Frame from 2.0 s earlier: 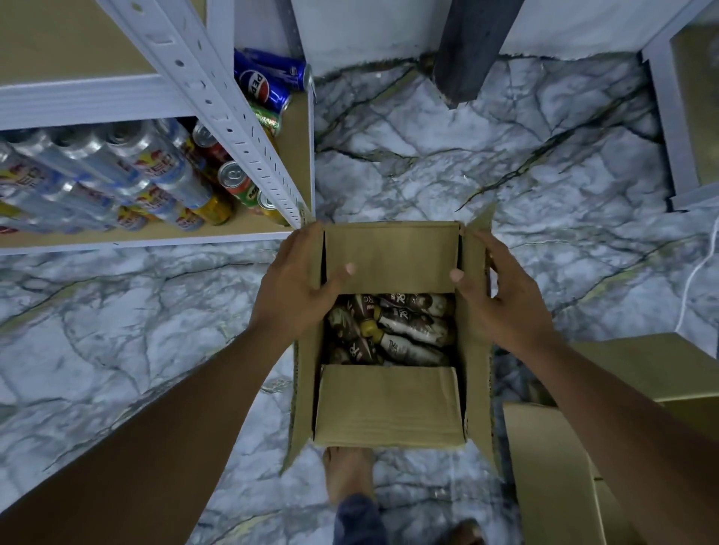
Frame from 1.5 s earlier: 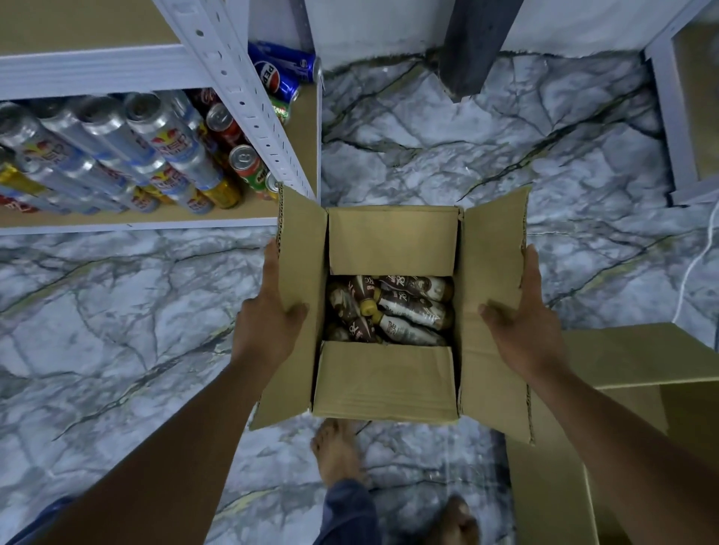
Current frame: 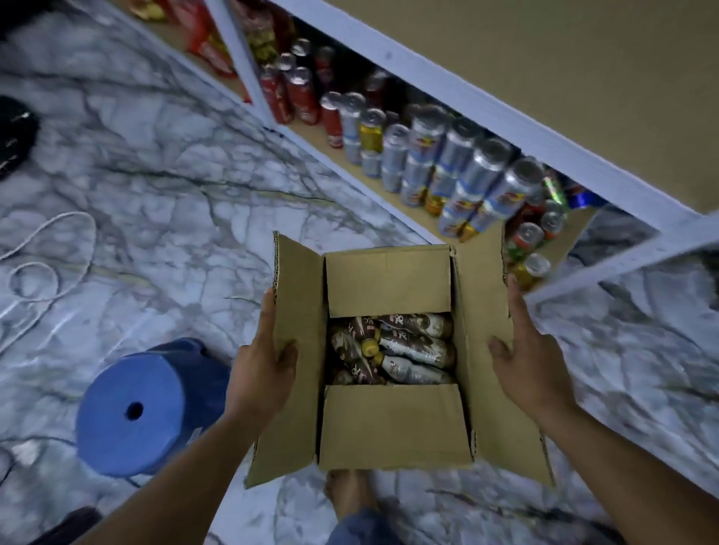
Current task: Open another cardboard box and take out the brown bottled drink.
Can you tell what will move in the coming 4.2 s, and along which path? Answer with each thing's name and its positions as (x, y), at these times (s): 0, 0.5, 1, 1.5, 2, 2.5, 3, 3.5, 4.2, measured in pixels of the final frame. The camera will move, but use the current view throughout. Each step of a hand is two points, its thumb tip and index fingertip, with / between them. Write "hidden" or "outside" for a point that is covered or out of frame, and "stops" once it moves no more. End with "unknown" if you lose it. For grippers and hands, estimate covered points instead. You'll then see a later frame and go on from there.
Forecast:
open cardboard box of drinks: (393, 357) (262, 289) (252, 255) (259, 235) (267, 237) (281, 248) (285, 252) (280, 246) (283, 243)
left hand: (291, 341)/(264, 285) (173, 322)/(120, 281) (185, 300)/(130, 276) (204, 292)/(150, 277) (214, 294)/(166, 269) (242, 265)/(201, 267) (247, 273)/(207, 269) (238, 266)/(201, 264) (255, 210)/(236, 183)
right hand: (492, 338)/(517, 277) (349, 237)/(332, 169) (312, 201)/(289, 149) (308, 184)/(278, 132) (312, 197)/(284, 150) (303, 209)/(309, 177) (307, 212)/(308, 187) (311, 210)/(320, 179) (355, 239)/(393, 233)

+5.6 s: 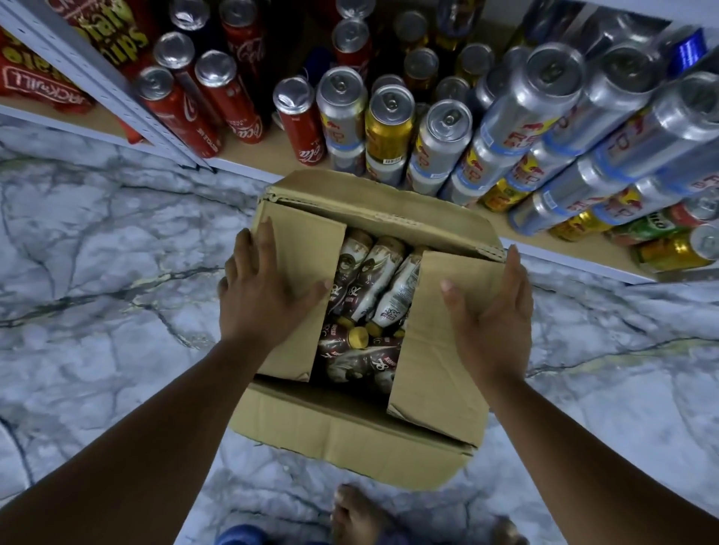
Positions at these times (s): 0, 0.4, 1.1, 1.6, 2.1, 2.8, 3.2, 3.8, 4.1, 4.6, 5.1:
open cardboard box of drinks: (365, 326) (366, 328) (373, 336) (395, 350) (375, 328) (389, 318) (422, 319) (412, 315) stops
brown coffee bottle with yellow cap: hidden hidden (319, 262) (319, 262) (319, 262) (319, 262) (319, 262) (319, 262) (366, 247) (361, 252) (372, 223)
brown coffee bottle with yellow cap: hidden hidden (375, 361) (375, 361) (375, 361) (375, 361) (375, 361) (375, 361) (431, 342) (469, 305) (490, 237)
left hand: (329, 280)/(260, 222) (343, 282)/(275, 211) (302, 268)/(296, 227) (287, 310)/(190, 235) (291, 286)/(224, 238) (311, 281)/(264, 226) (338, 267)/(291, 218) (351, 325)/(367, 265) (351, 296)/(365, 258) (388, 227)/(377, 198) (399, 202)/(384, 161)
right hand: (448, 282)/(519, 247) (402, 291)/(495, 240) (457, 297)/(456, 272) (502, 348)/(575, 271) (488, 331)/(540, 293) (490, 319)/(539, 295) (525, 303)/(574, 280) (447, 333)/(480, 301) (448, 327)/(476, 298) (480, 271)/(515, 246) (492, 219)/(555, 181)

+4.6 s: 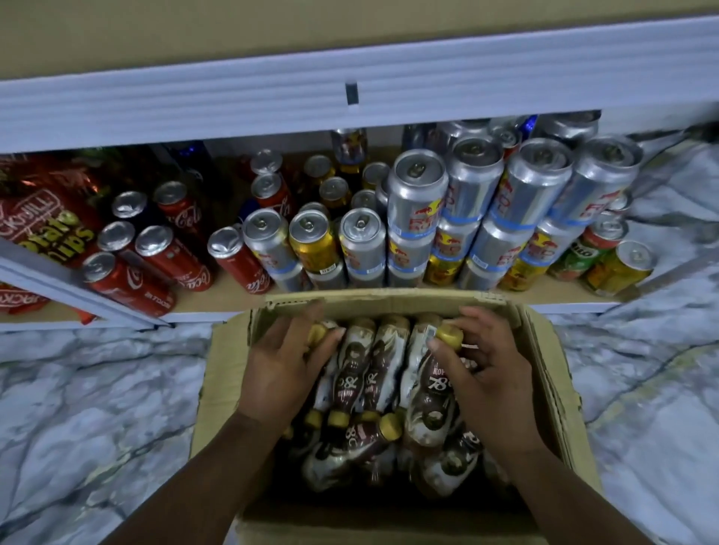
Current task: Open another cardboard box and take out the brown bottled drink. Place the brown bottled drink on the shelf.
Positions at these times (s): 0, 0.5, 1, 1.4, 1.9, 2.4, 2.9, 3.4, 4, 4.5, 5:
brown coffee bottle with yellow cap: (311, 365) (317, 332) (314, 337) (282, 342) hidden hidden outside outside outside outside outside
brown coffee bottle with yellow cap: (435, 388) (419, 313) (404, 311) (412, 354) hidden hidden hidden outside outside outside outside
left hand: (335, 331)/(318, 307) (341, 304)/(316, 272) (339, 313)/(318, 286) (324, 299)/(293, 265) unknown
right hand: (433, 348)/(454, 314) (419, 295)/(452, 249) (389, 303)/(407, 270) (394, 311)/(421, 262) unknown

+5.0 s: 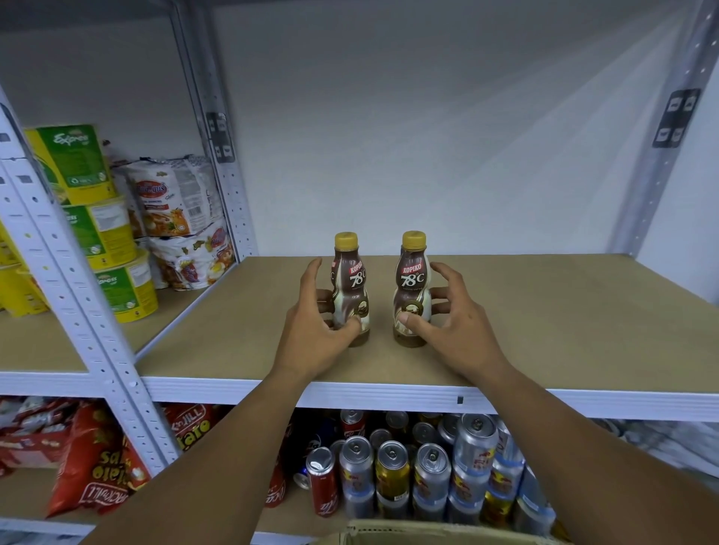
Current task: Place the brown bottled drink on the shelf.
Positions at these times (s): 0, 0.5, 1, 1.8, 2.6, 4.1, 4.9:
brown coffee bottle with yellow cap: (351, 291) (353, 290) (363, 292) (363, 292) (315, 278) (275, 231) (276, 229)
brown coffee bottle with yellow cap: (412, 290) (410, 289) (404, 291) (402, 291) (348, 273) (297, 230) (298, 228)
left hand: (359, 319)/(320, 258) (369, 318)/(319, 256) (377, 321)/(333, 257) (377, 296)/(335, 223) (327, 278)/(310, 217) (279, 233)/(261, 194) (281, 235)/(261, 198)
right hand: (401, 316)/(429, 263) (401, 315)/(432, 260) (396, 320)/(422, 265) (398, 302)/(432, 233) (340, 274)/(348, 217) (291, 232)/(301, 191) (294, 233)/(304, 198)

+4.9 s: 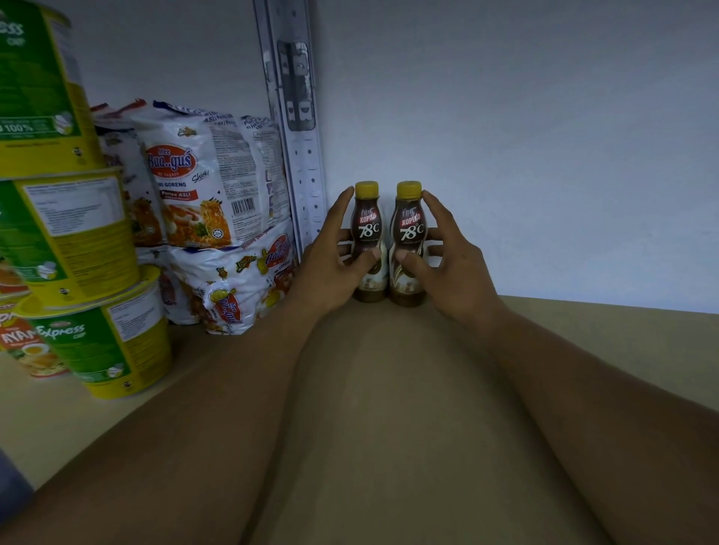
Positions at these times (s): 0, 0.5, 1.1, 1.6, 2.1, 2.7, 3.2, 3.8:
brown coffee bottle with yellow cap: (408, 244) (407, 244) (407, 244) (412, 245) (418, 245) stops
left hand: (376, 252)/(350, 189) (374, 252)/(350, 192) (373, 251)/(350, 192) (376, 252)/(354, 192) (383, 255)/(358, 192) (386, 262)/(362, 195) (386, 261)/(361, 196) (395, 283)/(347, 208)
right hand: (401, 252)/(425, 192) (402, 255)/(428, 194) (401, 256)/(429, 194) (406, 256)/(434, 193) (408, 254)/(443, 191) (413, 253)/(442, 193) (412, 255)/(443, 195) (418, 248)/(458, 201)

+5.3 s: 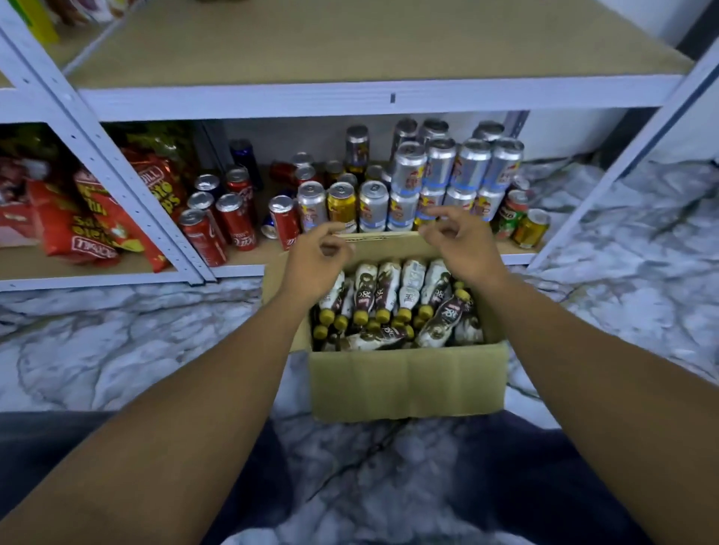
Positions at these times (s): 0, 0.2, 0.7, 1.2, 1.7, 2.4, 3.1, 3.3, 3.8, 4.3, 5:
brown coffee bottle with yellow cap: (364, 292) (364, 292) (366, 285) (367, 281) (369, 254) (375, 223) (298, 29) outside outside outside outside
brown coffee bottle with yellow cap: (410, 288) (410, 288) (410, 284) (410, 283) (417, 258) (431, 225) (406, 10) outside outside outside outside
left hand: (354, 249)/(347, 230) (356, 284)/(349, 266) (375, 323)/(372, 267) (370, 317)/(372, 257) (377, 251)/(362, 213) (384, 210)/(375, 187) outside outside outside (300, 14)/outside (304, 14)/outside
right hand: (422, 227)/(422, 213) (416, 271)/(419, 255) (395, 313)/(397, 267) (401, 315)/(401, 268) (409, 255)/(425, 223) (428, 213)/(449, 186) outside outside outside (333, 1)/outside (334, 15)/outside

